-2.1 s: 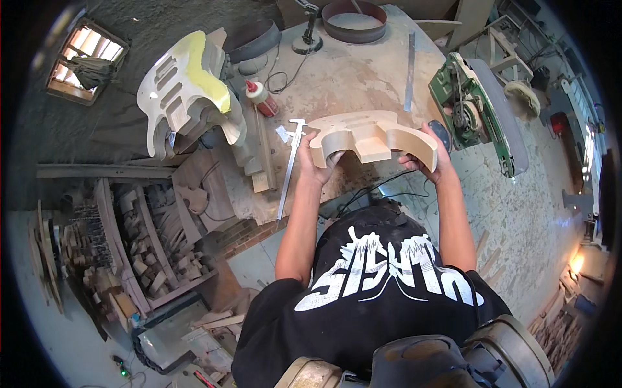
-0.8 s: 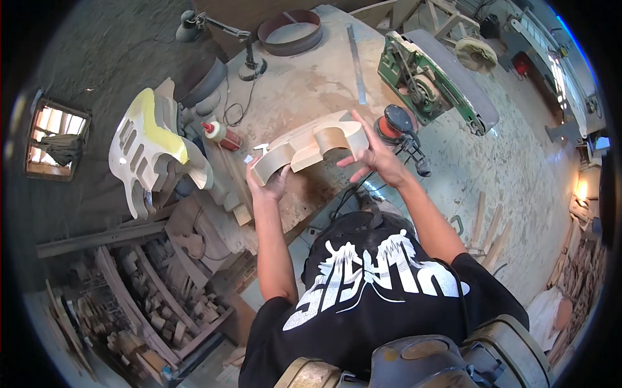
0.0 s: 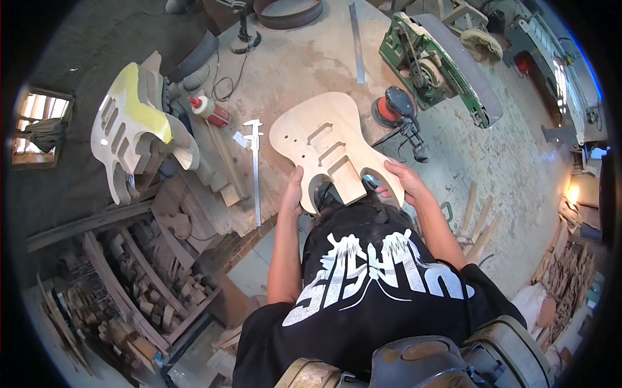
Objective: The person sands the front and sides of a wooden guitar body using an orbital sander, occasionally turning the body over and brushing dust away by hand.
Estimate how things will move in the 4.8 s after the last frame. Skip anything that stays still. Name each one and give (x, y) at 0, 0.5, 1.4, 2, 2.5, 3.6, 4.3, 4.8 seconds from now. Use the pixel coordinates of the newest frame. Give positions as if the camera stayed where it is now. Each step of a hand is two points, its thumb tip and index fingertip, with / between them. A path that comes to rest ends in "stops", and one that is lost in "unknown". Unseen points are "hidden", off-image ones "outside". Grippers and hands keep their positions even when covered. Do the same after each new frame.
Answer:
orange and black orbital sander: (400, 113) (400, 113) (393, 106) (392, 127) (376, 130) (369, 138) (356, 134) (363, 120)
left hand: (300, 166)/(312, 167) (326, 178)/(301, 171) (318, 177)/(295, 165) (293, 154)/(286, 157) (290, 149)/(286, 159) stops
right hand: (387, 161)/(378, 160) (377, 170)/(369, 181) (385, 117)/(388, 88) (395, 133)/(387, 109) (388, 140)/(373, 118) (378, 145)/(364, 123) (367, 140)/(354, 116) (372, 126)/(361, 103)

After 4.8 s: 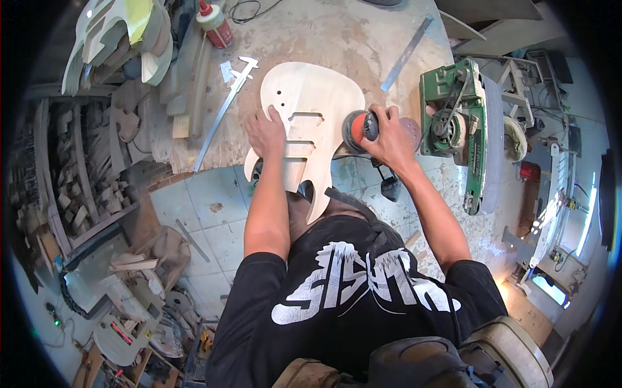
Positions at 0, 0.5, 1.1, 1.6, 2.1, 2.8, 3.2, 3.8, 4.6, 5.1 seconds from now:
orange and black orbital sander: (364, 131) (367, 118) (355, 105) (355, 106) (364, 85) (343, 65) (351, 77) (369, 83) (368, 95) (371, 95)
right hand: (367, 139)/(373, 109) (368, 123)/(376, 94) (355, 106)/(361, 77) (359, 104)/(365, 76) (363, 72)/(369, 46) (339, 54)/(334, 28) (351, 70)/(345, 42) (371, 79)/(372, 52) (374, 92)/(374, 64) (375, 97)/(375, 69)

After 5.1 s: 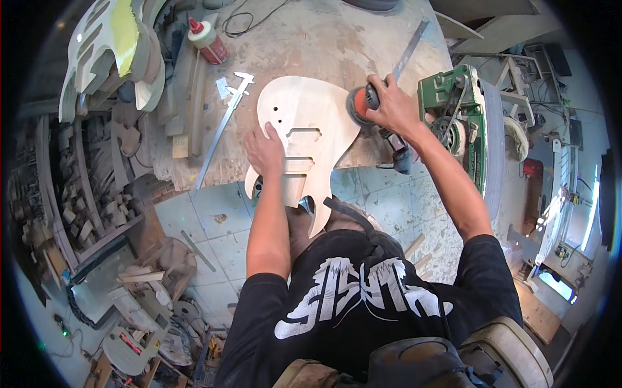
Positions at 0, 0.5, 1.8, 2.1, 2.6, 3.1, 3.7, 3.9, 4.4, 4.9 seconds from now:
orange and black orbital sander: (368, 108) (374, 103) (325, 83) (307, 74) (305, 72) (284, 92) (404, 146) (394, 158) (367, 137) (360, 133)
left hand: (268, 124)/(260, 132) (269, 124)/(261, 131) (271, 126)/(263, 132) (272, 126)/(264, 131) (270, 128)/(266, 130) (264, 134)/(260, 129) (273, 196)/(267, 198) (285, 190)/(277, 188) stops
right hand: (372, 109)/(371, 80) (372, 102)/(372, 75) (325, 80)/(315, 55) (304, 72)/(290, 47) (299, 71)/(283, 47) (279, 93)/(260, 70) (409, 145)/(428, 116) (397, 160)/(412, 133) (369, 141)/(378, 112) (364, 137)/(370, 107)

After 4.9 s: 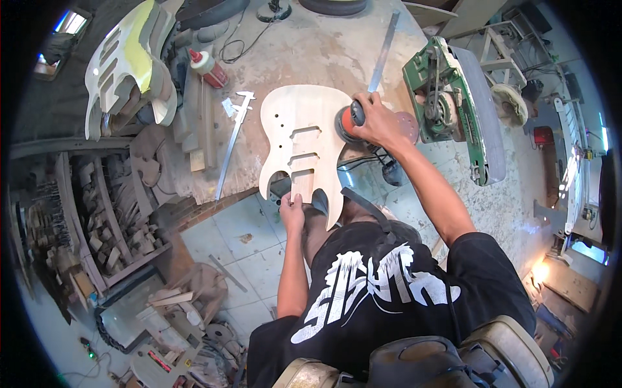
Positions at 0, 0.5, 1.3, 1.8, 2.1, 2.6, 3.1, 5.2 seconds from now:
unfinished wooden guitar body: (305, 138) (306, 139) (315, 128) (323, 114) (324, 120) (331, 134) (333, 136) (307, 121)
orange and black orbital sander: (356, 123) (365, 116) (407, 141) (413, 161) (415, 169) (428, 208) (423, 244) (374, 199)
left hand: (297, 194)/(294, 193) (297, 194)/(294, 192) (311, 184)/(313, 186) (326, 152)/(326, 159) (333, 170)/(333, 175) (356, 194)/(353, 194) (352, 139)/(367, 124) (293, 123)/(270, 109)
right hand: (359, 126)/(359, 99) (367, 117)/(368, 89) (412, 143)/(423, 113) (414, 163)/(426, 135) (418, 172)/(432, 146) (429, 210)/(448, 190) (426, 250)/(450, 238) (376, 211)/(388, 184)

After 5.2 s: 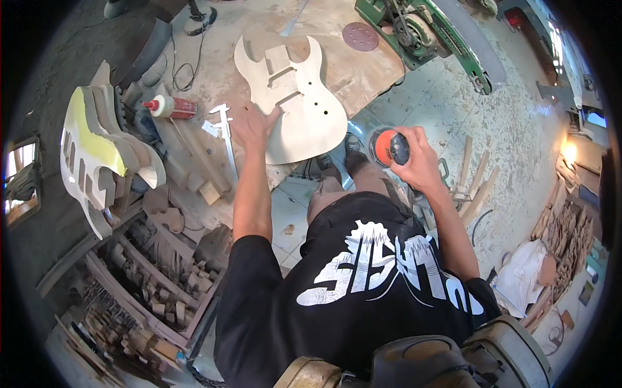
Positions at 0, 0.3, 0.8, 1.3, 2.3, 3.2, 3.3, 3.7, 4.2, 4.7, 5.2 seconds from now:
orange and black orbital sander: (391, 149) (368, 139) (348, 131) (353, 133) (347, 122) (330, 92) (320, 92) (328, 59) (337, 105) (331, 135) (308, 143)
left hand: (277, 112)/(248, 110) (279, 111)/(248, 115) (280, 110)/(250, 115) (280, 109)/(251, 115) (280, 109)/(251, 114) (283, 109)/(252, 112) (282, 109)/(252, 111) (283, 109)/(254, 112) (270, 114)/(251, 111) (292, 160)/(267, 151) (291, 172)/(274, 158)
right hand: (397, 160)/(398, 129) (378, 151)/(374, 121) (360, 147)/(348, 118) (363, 148)/(351, 118) (358, 135)/(346, 107) (335, 95)/(328, 67) (325, 95)/(318, 66) (330, 56)/(326, 29) (349, 110)/(335, 84) (348, 156)/(323, 145) (331, 153)/(301, 153)

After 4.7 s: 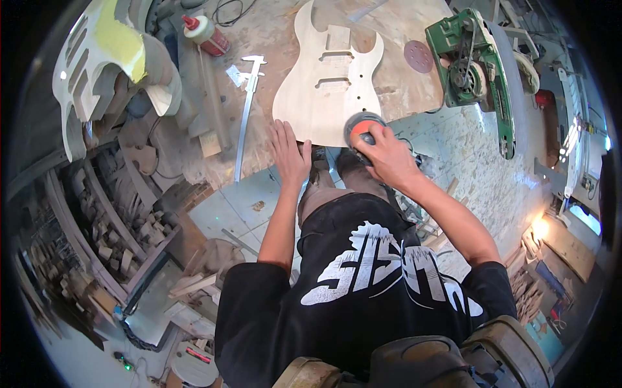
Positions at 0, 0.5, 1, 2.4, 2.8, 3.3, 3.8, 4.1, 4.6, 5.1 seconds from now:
unfinished wooden guitar body: (330, 85) (326, 89) (326, 89) (326, 89) (331, 84) (332, 84) (328, 87) (322, 85) (315, 88) (338, 65)
orange and black orbital sander: (365, 133) (341, 131) (323, 115) (322, 61) (415, 113) (432, 167) (429, 129) (417, 98) (416, 82) (414, 79)
left hand: (307, 140)/(285, 122) (299, 151)/(288, 131) (297, 173)/(281, 156) (288, 164)/(271, 151) (314, 109)/(290, 89) (321, 81)/(306, 58) (288, 132)/(271, 121) (298, 147)/(304, 155) (310, 137)/(318, 144) (337, 117)/(334, 123)
right hand: (371, 159)/(355, 139) (358, 150)/(331, 138) (340, 132)/(313, 126) (317, 62)/(308, 33) (423, 114)/(442, 82) (437, 173)/(458, 149) (433, 134)/(455, 111) (420, 100)/(437, 76) (414, 81)/(429, 57) (413, 79)/(425, 55)

